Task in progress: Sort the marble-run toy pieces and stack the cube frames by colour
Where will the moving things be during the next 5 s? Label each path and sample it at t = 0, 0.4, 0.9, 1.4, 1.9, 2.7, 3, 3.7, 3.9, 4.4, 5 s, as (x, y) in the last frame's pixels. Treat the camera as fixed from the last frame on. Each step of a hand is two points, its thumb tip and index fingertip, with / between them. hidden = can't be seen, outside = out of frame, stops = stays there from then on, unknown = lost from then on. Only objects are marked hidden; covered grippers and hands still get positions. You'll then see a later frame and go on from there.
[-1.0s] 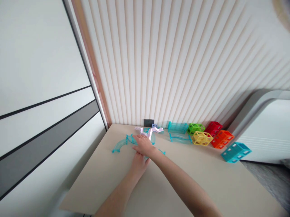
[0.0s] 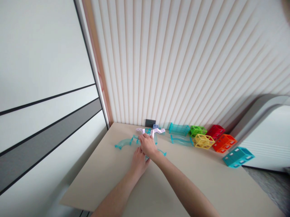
teal curved track piece: (161, 153) (158, 152) (151, 154) (153, 154) (155, 154) (158, 158) (158, 158) (158, 158) (157, 159) (160, 159) (158, 158)
teal curved track piece: (137, 139) (139, 139) (138, 137) (143, 132) (149, 133) (164, 151) (162, 153) (160, 154) (159, 153) (161, 151) (158, 154)
left hand: (147, 157)/(148, 148) (147, 157)/(147, 150) (148, 156)/(147, 148) (149, 155)/(147, 149) (149, 155)/(147, 148) (152, 159)/(151, 148) (152, 159)/(151, 151) (153, 158)/(151, 149) stops
right hand: (140, 138)/(139, 140) (142, 136)/(141, 137) (143, 133)/(141, 135) (150, 128)/(147, 131) (151, 131)/(152, 129) (168, 158)/(166, 147) (167, 159)/(166, 149) (165, 157)/(164, 149) (165, 159)/(164, 149) (168, 156)/(165, 147) (163, 160)/(161, 151)

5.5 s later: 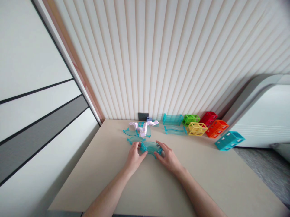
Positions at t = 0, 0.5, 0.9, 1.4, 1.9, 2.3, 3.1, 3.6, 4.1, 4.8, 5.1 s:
teal curved track piece: (150, 149) (151, 149) (151, 150) (151, 150) (152, 150) (151, 150) (151, 150) (155, 150) (172, 144) (180, 141) (180, 140)
teal curved track piece: (151, 146) (151, 147) (151, 148) (151, 148) (152, 148) (151, 147) (151, 147) (155, 147) (172, 141) (181, 138) (180, 138)
left hand: (145, 150)/(142, 144) (145, 152)/(142, 145) (145, 152)/(142, 146) (145, 151)/(142, 145) (144, 154)/(142, 145) (144, 153)/(142, 147) (143, 153)/(141, 147) (146, 153)/(145, 147) (164, 147)/(162, 143) (172, 145)/(170, 140) (154, 147)/(157, 144)
right hand: (156, 153)/(155, 141) (155, 155)/(156, 140) (155, 156)/(158, 140) (156, 154)/(162, 138) (155, 155)/(164, 139) (157, 156)/(163, 140) (158, 156)/(161, 152) (162, 155)/(163, 151) (180, 150)/(180, 146) (187, 146)/(187, 142) (191, 147)/(190, 147)

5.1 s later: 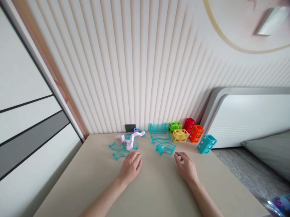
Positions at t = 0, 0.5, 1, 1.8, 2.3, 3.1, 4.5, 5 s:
teal curved track piece: (116, 147) (116, 147) (116, 147) (118, 149) (108, 145) (127, 153) (132, 153) (132, 151)
teal curved track piece: (121, 154) (123, 153) (126, 155) (130, 160) (129, 160) (134, 156) (133, 155) (132, 153)
left hand: (140, 160)/(143, 156) (116, 154)/(116, 151) (119, 159)/(122, 156) (110, 152)/(112, 150) (105, 148)/(103, 148) (117, 154)/(120, 152) (121, 160)/(124, 162) (127, 161)/(124, 149)
right hand: (175, 155)/(175, 154) (132, 162)/(135, 169) (136, 159)/(133, 154) (134, 162)/(131, 157) (135, 162)/(132, 157) (139, 158)/(137, 151) (136, 157)/(139, 145) (136, 156)/(141, 143)

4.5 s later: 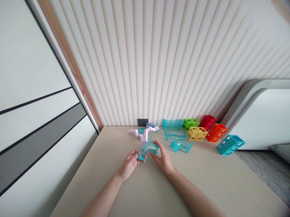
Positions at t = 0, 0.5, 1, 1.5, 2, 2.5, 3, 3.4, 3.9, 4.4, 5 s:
teal curved track piece: (148, 148) (147, 146) (145, 149) (144, 151) (143, 150) (143, 151) (144, 152) (145, 152) (146, 153) (148, 156) (148, 156)
teal curved track piece: (149, 150) (147, 148) (145, 151) (145, 153) (144, 152) (144, 153) (144, 153) (145, 154) (146, 155) (148, 158) (148, 158)
teal curved track piece: (148, 137) (148, 137) (148, 137) (148, 137) (148, 137) (148, 137) (148, 134) (146, 132) (151, 129) (153, 147) (146, 151)
left hand: (137, 154)/(140, 156) (143, 156)/(138, 143) (141, 156)/(139, 149) (140, 156)/(139, 150) (139, 155)/(137, 148) (138, 155)/(138, 149) (139, 155)/(138, 149) (138, 156)/(139, 149) (139, 156)/(139, 149) (141, 159)/(140, 147) (141, 158)/(139, 149)
right hand: (151, 152)/(154, 141) (151, 151)/(157, 138) (150, 154)/(154, 138) (149, 155)/(151, 140) (148, 156)/(149, 145) (153, 140)/(152, 141) (154, 136)/(153, 135) (153, 131)/(151, 130) (155, 126)/(153, 126) (160, 149)/(156, 146) (157, 157)/(150, 153)

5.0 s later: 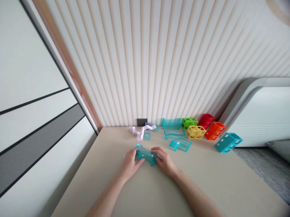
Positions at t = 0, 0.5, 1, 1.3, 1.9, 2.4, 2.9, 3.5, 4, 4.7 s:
left hand: (141, 158)/(139, 149) (140, 157)/(139, 148) (141, 157)/(141, 151) (145, 162)/(143, 149) (143, 157)/(145, 152) (141, 155)/(142, 150) (141, 158)/(139, 147) (140, 156)/(140, 147) (142, 156)/(139, 146) (142, 156)/(140, 151)
right hand: (157, 156)/(150, 152) (155, 162)/(148, 157) (150, 162)/(148, 157) (147, 160)/(145, 157) (150, 160)/(147, 150) (151, 160)/(152, 146) (154, 154)/(156, 145) (154, 153)/(157, 146) (152, 156)/(154, 148) (154, 156)/(155, 146)

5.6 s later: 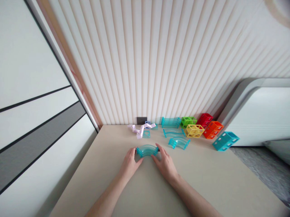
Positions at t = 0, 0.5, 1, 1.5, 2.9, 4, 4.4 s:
teal curved track piece: (147, 151) (147, 151) (147, 151) (147, 151) (149, 151) (182, 156) (183, 156)
teal curved track piece: (147, 152) (147, 152) (147, 152) (147, 152) (149, 153) (182, 158) (182, 158)
teal curved track piece: (147, 148) (147, 148) (147, 148) (147, 148) (149, 149) (182, 153) (183, 154)
left hand: (141, 156)/(138, 148) (141, 156)/(138, 152) (140, 156)/(138, 152) (140, 156)/(138, 152) (141, 156)/(140, 154) (175, 161)/(171, 159) (175, 162)/(171, 159)
right hand: (154, 155)/(155, 144) (154, 154)/(155, 145) (153, 155)/(157, 147) (154, 154)/(157, 149) (156, 157)/(157, 152) (190, 163)/(191, 157) (190, 163)/(191, 157)

